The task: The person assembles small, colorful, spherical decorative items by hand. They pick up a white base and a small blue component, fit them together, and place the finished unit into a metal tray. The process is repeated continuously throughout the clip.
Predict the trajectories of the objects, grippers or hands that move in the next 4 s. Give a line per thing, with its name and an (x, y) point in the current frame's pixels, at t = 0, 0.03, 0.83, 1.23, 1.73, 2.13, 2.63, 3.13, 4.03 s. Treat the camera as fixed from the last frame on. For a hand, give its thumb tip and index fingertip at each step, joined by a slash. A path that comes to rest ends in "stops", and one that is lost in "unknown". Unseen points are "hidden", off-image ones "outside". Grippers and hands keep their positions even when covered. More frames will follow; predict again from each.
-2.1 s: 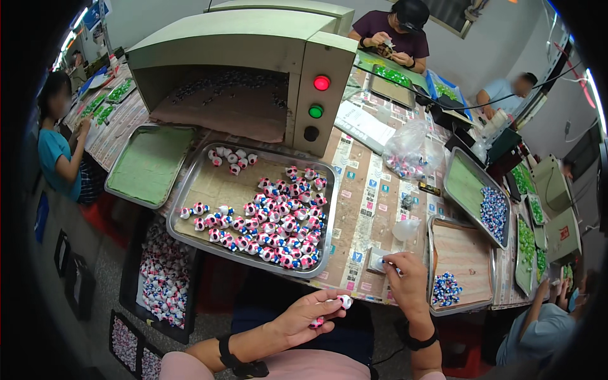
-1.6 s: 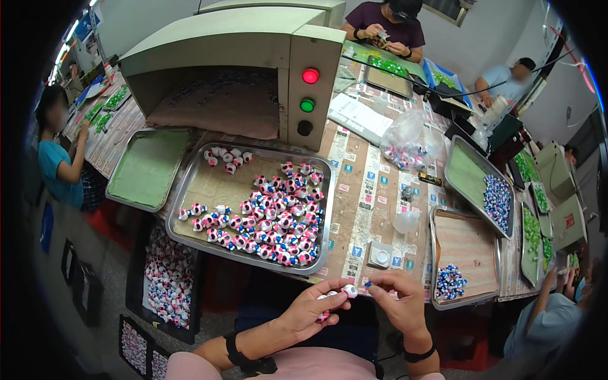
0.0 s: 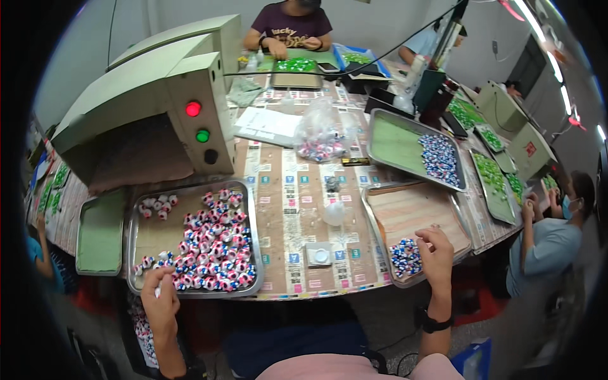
white and pink toy head: hidden hidden (294, 317) (295, 310) (294, 309) (300, 310) (300, 302) (304, 302) (172, 280)
small blue toy component: hidden hidden (375, 256) (342, 276) (342, 266) (328, 253) (325, 261) (309, 301) hidden
white and pink toy head: hidden hidden (279, 338) (280, 336) (280, 335) (284, 334) (284, 330) (288, 330) (158, 298)
left hand: (168, 278)/(167, 267) (174, 281)/(175, 271) (288, 311)/(299, 308) (287, 307)/(300, 301) (285, 308)/(300, 298) (290, 309)/(303, 299) (291, 305)/(302, 292) (296, 306)/(304, 293) (173, 286)/(170, 275)
right hand: (417, 242)/(416, 236) (417, 243)/(417, 236) (374, 261)/(373, 251) (346, 280)/(342, 269) (345, 268)/(342, 258) (334, 257)/(331, 249) (331, 265)/(328, 257) (314, 304)/(309, 293) (356, 287)/(354, 276)

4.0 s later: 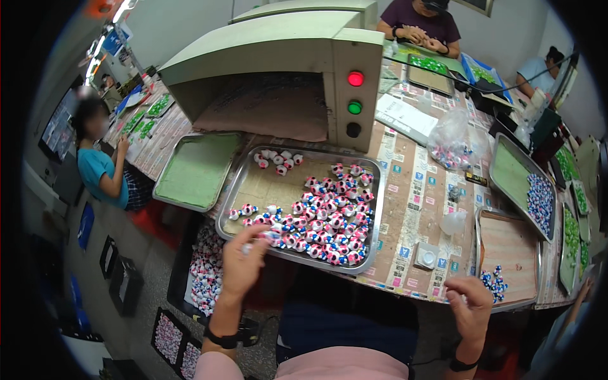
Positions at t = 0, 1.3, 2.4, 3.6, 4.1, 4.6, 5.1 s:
white and pink toy head: hidden (390, 299) (389, 302) (393, 304) (299, 230) hidden hidden
small blue toy component: hidden (475, 273) (428, 255) (401, 303) hidden hidden hidden
white and pink toy head: (246, 249) (367, 313) hidden hidden hidden hidden (383, 292)
small blue toy component: hidden hidden hidden hidden hidden (493, 270) (474, 274)
left hand: (269, 242)/(269, 231) (385, 296)/(401, 290) (381, 302)/(396, 294) (393, 308)/(399, 299) (303, 238)/(300, 226) (333, 281)/(336, 270) (374, 290)/(391, 280)
right hand: (447, 294)/(450, 284) (470, 279)/(475, 270) (432, 260)/(434, 253) (402, 309)/(404, 297) (475, 273)/(475, 267) (496, 276)/(498, 269) (470, 279)/(475, 268)

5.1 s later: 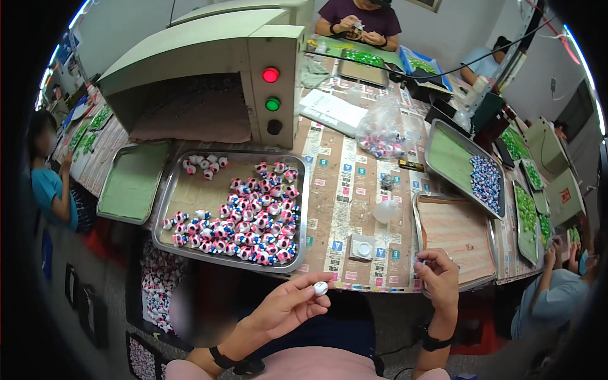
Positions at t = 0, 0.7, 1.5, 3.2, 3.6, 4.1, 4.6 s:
white and pink toy head: (321, 288) (323, 293) (336, 288) hidden hidden hidden hidden
small blue toy component: (420, 261) (369, 247) (344, 286) hidden hidden hidden hidden
handful of white and pink toy heads: (197, 163) (197, 163) (197, 163) (197, 163) (202, 164) (183, 164) (187, 193)
left hand: (312, 287)/(329, 275) (314, 293)/(329, 283) (328, 290)/(337, 278) (223, 179)/(211, 144) (226, 170)/(223, 158) (184, 153)/(192, 158) (176, 175)/(187, 174)
right hand: (417, 266)/(420, 255) (373, 250)/(372, 243) (350, 290)/(349, 279) (360, 290)/(356, 284) (363, 287)/(358, 282) (379, 287)/(377, 280) (458, 269)/(460, 262)

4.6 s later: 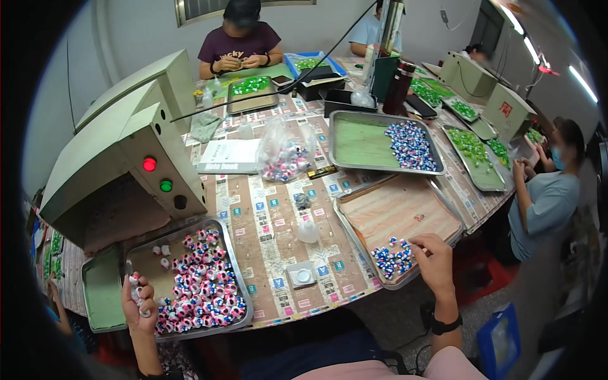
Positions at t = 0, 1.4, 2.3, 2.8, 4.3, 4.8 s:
handful of white and pink toy heads: (138, 293) (262, 354) (256, 347) (257, 339) (194, 340) (263, 348)
small blue toy component: hidden (322, 279) (305, 280) (300, 313) hidden hidden
left hand: (128, 278)/(135, 273) (287, 328)/(298, 316) (290, 324)/(295, 311) (296, 327)/(294, 311) (186, 317)/(207, 311) (277, 319)/(295, 307)
right hand: (413, 247)/(411, 240) (325, 282)/(322, 274) (311, 283)/(307, 276) (305, 317)/(302, 307) (392, 253)/(389, 244) (379, 260)/(370, 253)

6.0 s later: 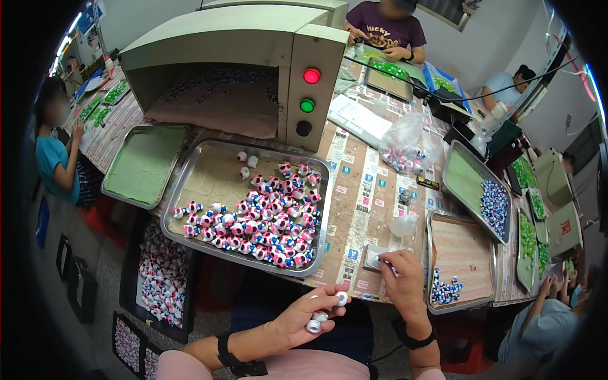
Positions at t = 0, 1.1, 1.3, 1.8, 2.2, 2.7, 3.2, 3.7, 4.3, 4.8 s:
handful of white and pink toy heads: (316, 321) (323, 301) (319, 300) (211, 228) (214, 244) (313, 320) (318, 318) (313, 319) (321, 303) (322, 299)
white and pink toy head: (341, 298) (351, 301) (348, 302) (229, 214) hidden hidden hidden hidden hidden hidden
small blue toy component: (380, 258) (360, 299) (358, 300) hidden hidden hidden hidden hidden hidden hidden
white and pink toy head: hidden hidden hidden hidden hidden (333, 301) (341, 296) (340, 301) (345, 299) (345, 297)
small blue toy component: hidden hidden hidden hidden hidden (435, 269) (414, 278) (386, 261) (378, 261) (355, 298)
left hand: (337, 298)/(345, 289) (347, 305)/(350, 293) (345, 302)/(350, 295) (231, 222)/(227, 209) (229, 233)/(229, 249) (326, 289)/(337, 295) (335, 292)/(349, 287) (334, 302)/(344, 297) (343, 305)/(347, 292) (344, 304)/(346, 292)
right hand: (384, 263)/(384, 257) (361, 304)/(361, 294) (360, 305)/(360, 293) (431, 280)/(431, 274) (457, 282)/(459, 273) (435, 272)/(437, 265) (414, 283)/(415, 273) (389, 266)/(389, 257) (384, 266)/(383, 259) (361, 301)/(359, 292)

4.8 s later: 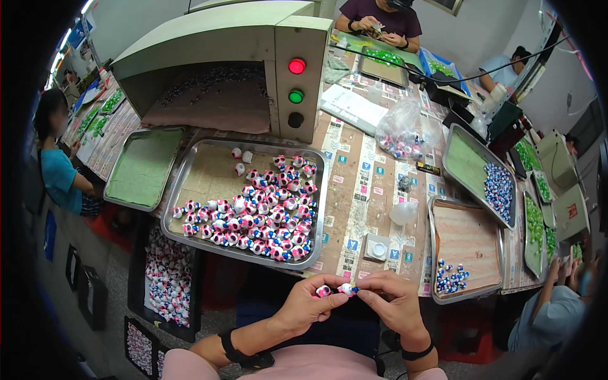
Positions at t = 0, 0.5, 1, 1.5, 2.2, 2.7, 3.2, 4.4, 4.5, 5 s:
handful of white and pink toy heads: (322, 293) (311, 294) (196, 225) (259, 292) (309, 311) (309, 318) (317, 316) (194, 218) (194, 219) (290, 308)
white and pink toy head: (346, 290) (334, 294) (213, 215) hidden hidden hidden hidden hidden hidden hidden
white and pink toy head: hidden hidden hidden (272, 262) (334, 288) (334, 290) (344, 287) hidden hidden hidden
small blue toy component: hidden hidden (438, 262) (427, 259) (393, 253) (380, 247) (359, 283) hidden hidden hidden
small blue toy component: hidden hidden hidden hidden hidden hidden hidden (445, 255) (446, 253) (405, 268)
left hand: (345, 297)/(346, 284) (334, 299)/(336, 288) (214, 224)/(209, 211) (274, 264)/(281, 260) (328, 283)/(344, 279) (327, 290)/(340, 281) (338, 290)/(347, 278) (207, 203)/(207, 206) (203, 203)/(203, 202) (312, 277)/(326, 271)
right hand: (361, 293)/(359, 284) (354, 299)/(349, 287) (440, 266)/(443, 259) (433, 261)/(429, 252) (395, 258)/(397, 248) (385, 251)/(384, 245) (365, 287)/(365, 276) (449, 260)/(449, 252) (450, 258)/(450, 250) (409, 270)/(407, 261)

